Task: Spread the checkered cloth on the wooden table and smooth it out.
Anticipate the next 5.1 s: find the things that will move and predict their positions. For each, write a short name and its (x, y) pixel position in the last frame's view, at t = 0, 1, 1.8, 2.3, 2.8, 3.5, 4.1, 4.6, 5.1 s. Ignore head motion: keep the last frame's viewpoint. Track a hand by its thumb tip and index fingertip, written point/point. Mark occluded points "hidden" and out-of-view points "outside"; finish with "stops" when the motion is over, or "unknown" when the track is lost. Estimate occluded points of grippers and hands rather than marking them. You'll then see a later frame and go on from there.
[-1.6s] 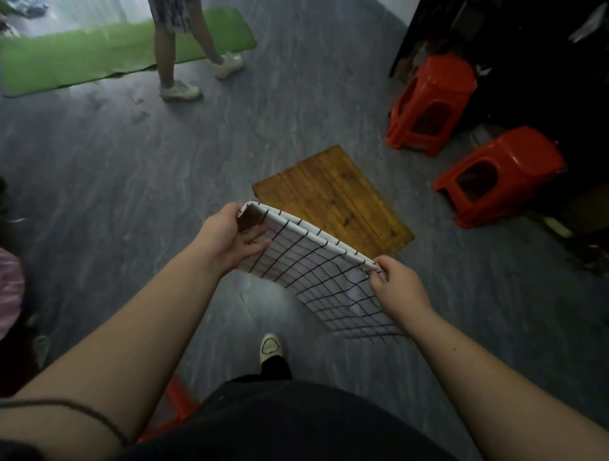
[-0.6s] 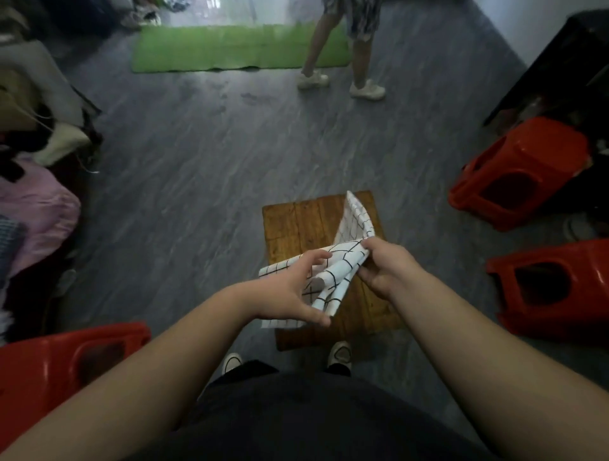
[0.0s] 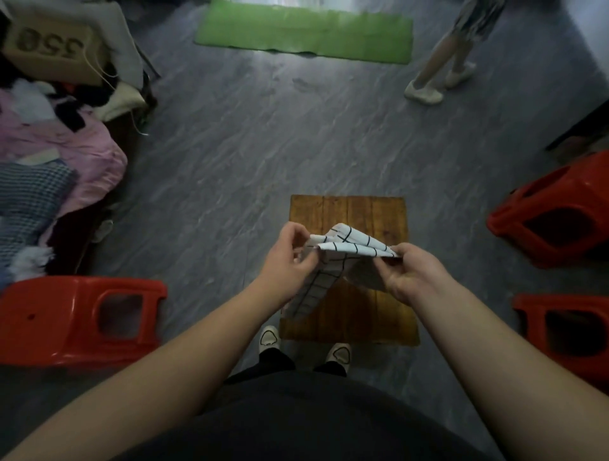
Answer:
white checkered cloth: (338, 257) (275, 225) (179, 212) (95, 219) (66, 233) (56, 255) (121, 234) (133, 181) (121, 180)
left hand: (320, 249)/(312, 239) (251, 196)/(251, 194) (198, 145)/(192, 136) (85, 173)/(63, 157) (42, 203)/(19, 197) (43, 204)/(21, 194) (79, 181)/(87, 174) (78, 170)/(83, 164) (64, 158)/(65, 143)
right hand: (385, 248)/(376, 250) (309, 221)/(309, 206) (207, 140)/(207, 136) (133, 143)/(139, 142) (79, 190)/(69, 188) (55, 215)/(55, 203) (99, 185)/(100, 191) (172, 133)/(166, 132) (187, 100)/(172, 111)

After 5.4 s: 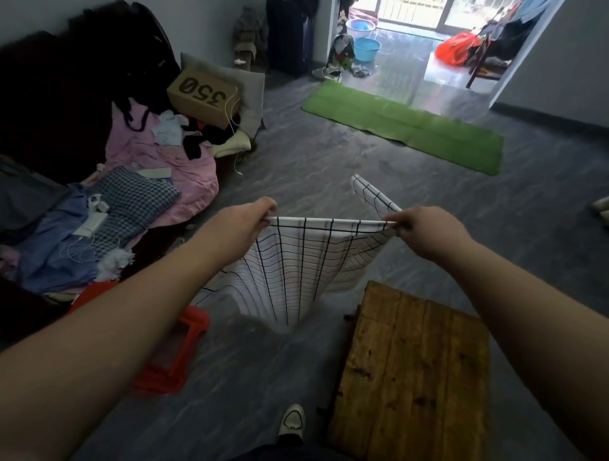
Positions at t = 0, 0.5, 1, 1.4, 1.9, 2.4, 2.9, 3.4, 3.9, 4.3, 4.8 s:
white checkered cloth: (300, 261) (370, 246) (397, 218) (434, 182) (501, 202) (528, 274) (482, 344) (459, 436) (426, 436) (413, 410) (419, 399)
left hand: (270, 221)/(271, 212) (313, 189)/(320, 190) (347, 148)/(351, 148) (392, 113)/(398, 114) (432, 145)/(453, 142) (435, 228)/(454, 226) (392, 328)/(419, 323) (354, 452)/(384, 439) outside outside outside
right hand: (397, 224)/(384, 216) (455, 201)/(446, 198) (466, 164)/(458, 163) (528, 127)/(519, 125) outside/(606, 189) outside (582, 415)/(571, 404) outside outside outside outside

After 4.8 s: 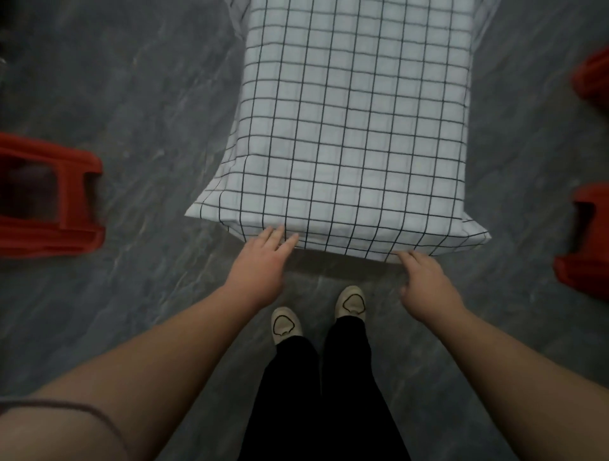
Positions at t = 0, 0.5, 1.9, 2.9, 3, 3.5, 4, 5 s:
white checkered cloth: (352, 114) (372, 108) (371, 112) (383, 96) (381, 97) (345, 102) (324, 107) (292, 120)
left hand: (277, 264)/(295, 227) (376, 246)/(394, 212) (422, 236)/(437, 192) (413, 237)/(419, 187) (396, 237)/(398, 188) (265, 236)/(246, 195) (242, 221)/(235, 202) (210, 249)/(199, 232)
right hand: (405, 285)/(401, 251) (464, 290)/(463, 254) (449, 259)/(456, 232) (448, 244)/(448, 200) (431, 240)/(429, 198) (304, 224)/(296, 189) (258, 219)/(249, 184) (243, 231)/(223, 199)

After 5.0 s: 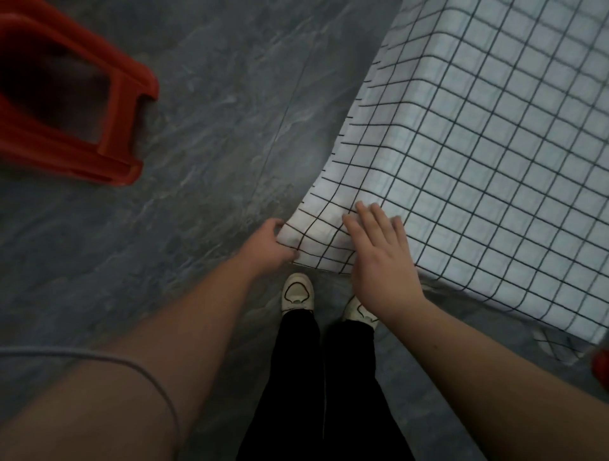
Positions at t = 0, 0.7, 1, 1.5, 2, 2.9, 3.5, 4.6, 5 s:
white checkered cloth: (495, 152) (489, 162) (512, 153) (538, 148) (531, 155) (534, 153) stops
left hand: (298, 257)/(283, 228) (273, 262)/(270, 254) (303, 260)/(302, 223) (356, 245)/(349, 235) (347, 241)/(346, 240) (361, 244)/(358, 217) (513, 313)/(535, 198) unknown
right hand: (360, 260)/(350, 214) (358, 251)/(347, 234) (354, 252)/(344, 228) (411, 296)/(415, 244) (412, 303)/(410, 251) (413, 303)/(411, 255) outside unknown

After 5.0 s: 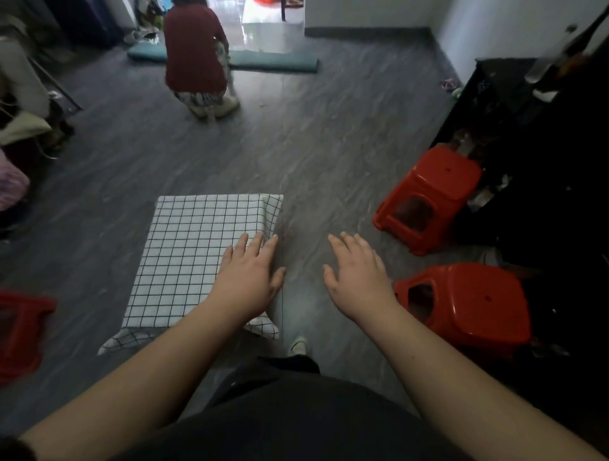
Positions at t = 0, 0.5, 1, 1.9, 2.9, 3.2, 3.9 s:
left hand: (283, 265)/(273, 231) (277, 189)/(265, 173) (245, 161)/(228, 155) (261, 196)/(240, 196) (263, 204)/(241, 198) (263, 202)/(241, 197) (258, 200)/(238, 200)
right hand: (326, 263)/(334, 232) (310, 178)/(311, 161) (277, 145)/(270, 135) (269, 199)/(257, 193) (280, 195)/(271, 201) (277, 197)/(262, 194) (266, 193)/(255, 192)

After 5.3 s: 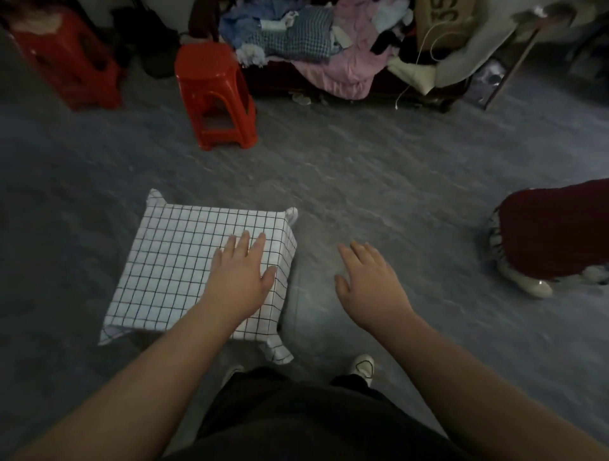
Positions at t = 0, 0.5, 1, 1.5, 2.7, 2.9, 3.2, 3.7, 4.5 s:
white checkered cloth: (205, 269) (205, 269) (205, 269) (199, 259) (213, 260) (212, 261) (212, 261) (212, 258) (206, 261)
left hand: (273, 263)/(258, 230) (279, 230)/(256, 207) (273, 201)/(254, 187) (285, 220)/(277, 209) (283, 226)/(278, 215) (284, 226)/(278, 216) (283, 227)/(275, 212) (283, 224)/(267, 209) (265, 272)/(247, 273)
right hand: (337, 272)/(343, 243) (333, 209)/(329, 186) (300, 188)/(295, 178) (301, 215)/(293, 206) (290, 225)/(280, 217) (284, 219)/(281, 221) (283, 223)/(277, 217) (283, 221)/(276, 219) (267, 256)/(250, 252)

